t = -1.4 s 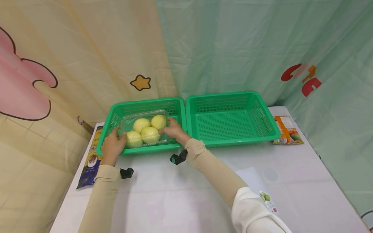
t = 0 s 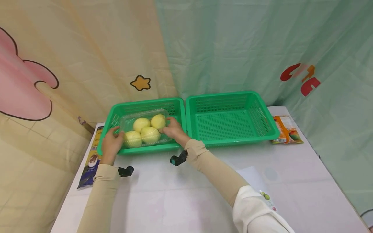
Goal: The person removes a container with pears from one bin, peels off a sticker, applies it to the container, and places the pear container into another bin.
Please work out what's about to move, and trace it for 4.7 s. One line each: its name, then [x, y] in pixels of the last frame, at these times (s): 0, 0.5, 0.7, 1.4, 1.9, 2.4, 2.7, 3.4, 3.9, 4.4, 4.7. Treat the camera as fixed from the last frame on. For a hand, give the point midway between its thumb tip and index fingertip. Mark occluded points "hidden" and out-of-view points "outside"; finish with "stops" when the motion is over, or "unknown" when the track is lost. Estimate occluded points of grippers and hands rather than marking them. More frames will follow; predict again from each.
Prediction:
right hand: [162, 124] [162, 123] [163, 122] [163, 122] [164, 122] [169, 114] [169, 115] [171, 117] [172, 117] [172, 116] [172, 113]

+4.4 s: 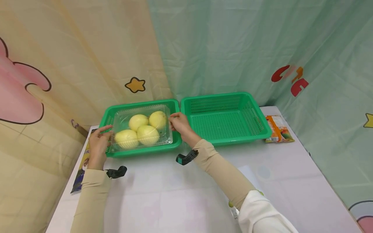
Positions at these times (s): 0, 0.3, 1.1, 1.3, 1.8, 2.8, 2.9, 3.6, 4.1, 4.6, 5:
clear plastic container of pears: [142, 127] [142, 126] [141, 125] [141, 125] [140, 125] [148, 128] [148, 128] [152, 137] [158, 152] [163, 162] [170, 168]
left hand: [109, 129] [108, 127] [107, 125] [107, 125] [106, 124] [111, 124] [112, 125] [115, 133] [120, 145] [126, 153] [131, 159]
right hand: [168, 117] [167, 114] [168, 112] [167, 111] [168, 111] [177, 115] [177, 115] [182, 120] [188, 133] [195, 141] [202, 147]

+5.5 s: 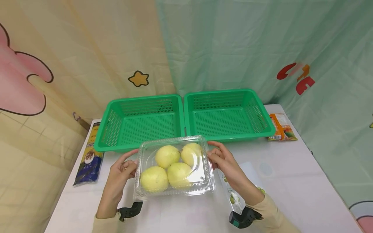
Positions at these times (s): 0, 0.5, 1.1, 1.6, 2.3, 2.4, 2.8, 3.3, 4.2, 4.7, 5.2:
clear plastic container of pears: [174, 167] [176, 170] [179, 172] [182, 174] [183, 177] [183, 177] [184, 175] [184, 167] stops
left hand: [136, 156] [138, 158] [142, 164] [145, 167] [148, 170] [148, 170] [148, 168] [149, 163] stops
right hand: [207, 148] [208, 151] [209, 156] [210, 157] [210, 163] [210, 163] [210, 161] [210, 153] [220, 158] [226, 168] [226, 170]

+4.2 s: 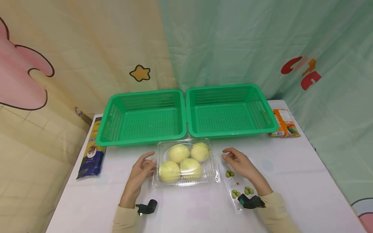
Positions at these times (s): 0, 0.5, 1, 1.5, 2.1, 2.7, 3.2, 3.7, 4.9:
pear label sticker: [231, 178] [231, 178] [231, 178] [231, 178] [231, 178] [230, 178] [230, 178] [230, 178] [227, 163]
right hand: [221, 154] [227, 164] [227, 166] [227, 172] [226, 174] [226, 176] [228, 176] [228, 175] [228, 156]

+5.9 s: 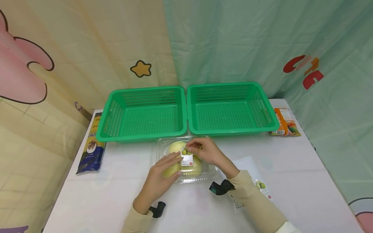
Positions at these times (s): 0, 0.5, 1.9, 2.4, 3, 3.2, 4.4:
left hand: [180, 167] [183, 168] [185, 169] [186, 170] [185, 165] [185, 161] [184, 155]

